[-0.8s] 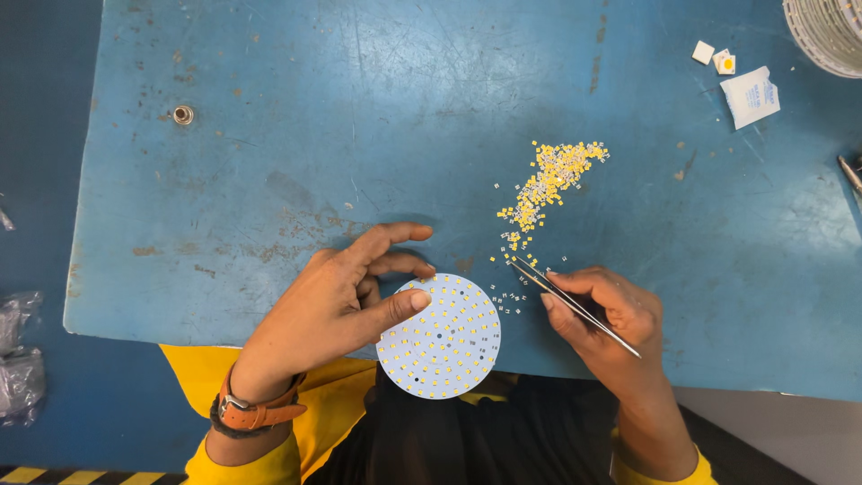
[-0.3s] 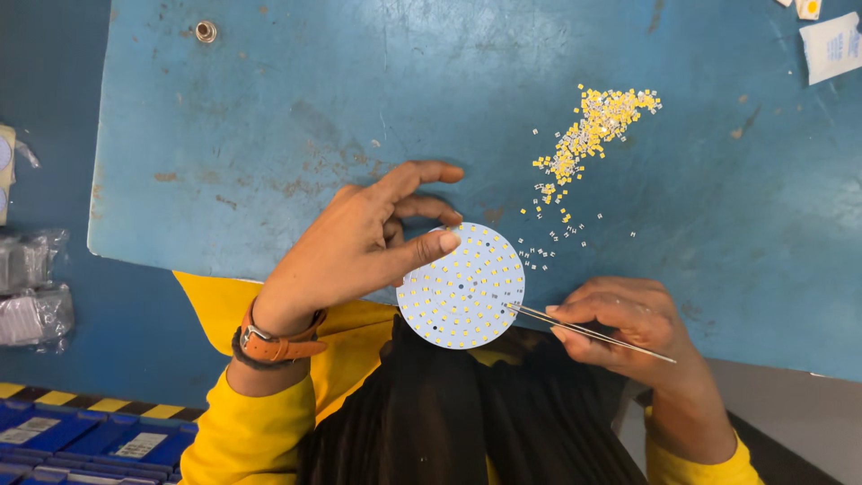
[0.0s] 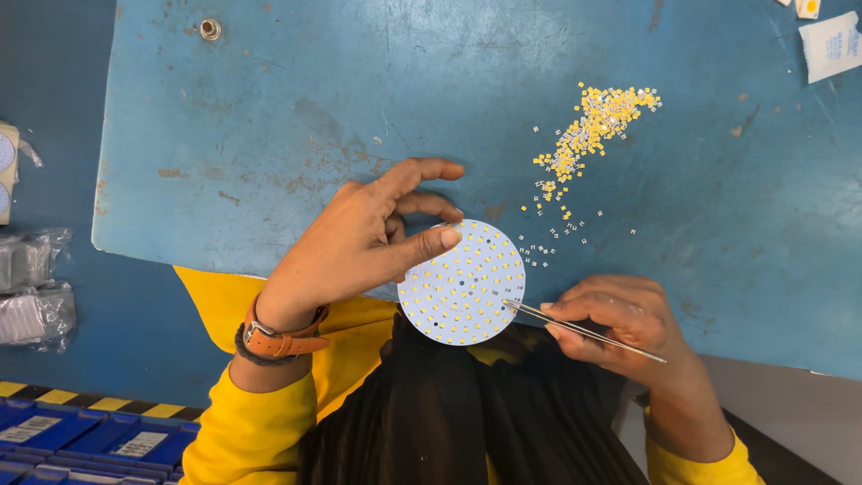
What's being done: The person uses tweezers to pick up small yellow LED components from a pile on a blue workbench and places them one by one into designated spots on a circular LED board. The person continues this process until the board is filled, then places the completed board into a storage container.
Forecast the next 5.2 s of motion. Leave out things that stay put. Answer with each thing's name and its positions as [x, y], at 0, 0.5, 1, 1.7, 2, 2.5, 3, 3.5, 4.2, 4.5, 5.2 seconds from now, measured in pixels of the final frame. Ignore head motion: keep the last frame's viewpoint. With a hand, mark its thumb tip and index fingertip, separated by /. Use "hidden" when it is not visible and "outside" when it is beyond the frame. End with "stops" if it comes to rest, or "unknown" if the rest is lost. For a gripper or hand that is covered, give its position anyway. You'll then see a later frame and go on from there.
metal tweezers: [586, 331] [640, 266] [625, 264] [623, 273] [581, 319] [606, 297] [586, 264] [611, 328] [640, 280] [622, 266] [602, 319]
tiny yellow LED chip: hidden hidden [561, 212] [554, 220] [499, 291] hidden hidden hidden hidden hidden hidden
tiny yellow LED chip: hidden hidden hidden hidden hidden hidden [524, 211] [524, 301] hidden hidden hidden
right hand: [548, 331]/[555, 311] [608, 247]/[619, 231] [592, 249]/[607, 232] [583, 264]/[592, 246] [547, 319]/[548, 299] [561, 284]/[568, 262] [553, 253]/[567, 233] [576, 327]/[580, 308] [599, 270]/[608, 254] [591, 247]/[601, 231] [566, 320]/[569, 298]

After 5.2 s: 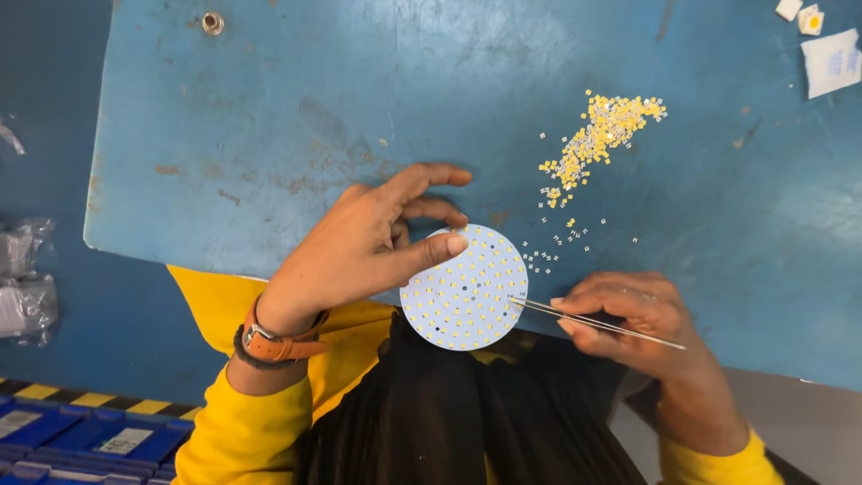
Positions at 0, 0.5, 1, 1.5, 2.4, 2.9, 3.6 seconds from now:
metal tweezers: [598, 325] [595, 316] [650, 319] [630, 280] [607, 310] [635, 287] [582, 218]
round white LED board: [463, 287] [463, 287] [463, 287] [463, 287] [463, 287] [463, 287] [420, 244]
tiny yellow LED chip: hidden hidden [564, 225] [566, 226] [522, 291] hidden hidden
left hand: [460, 245]/[458, 176] [462, 245]/[460, 177] [452, 247]/[456, 181] [453, 250]/[457, 181] [461, 240]/[461, 175] [351, 340]/[369, 337] [342, 252]/[381, 230]
right hand: [563, 325]/[566, 303] [561, 320]/[559, 300] [613, 303]/[617, 289] [597, 267]/[610, 245] [570, 314]/[568, 291] [595, 274]/[604, 258] [556, 226]/[555, 200]

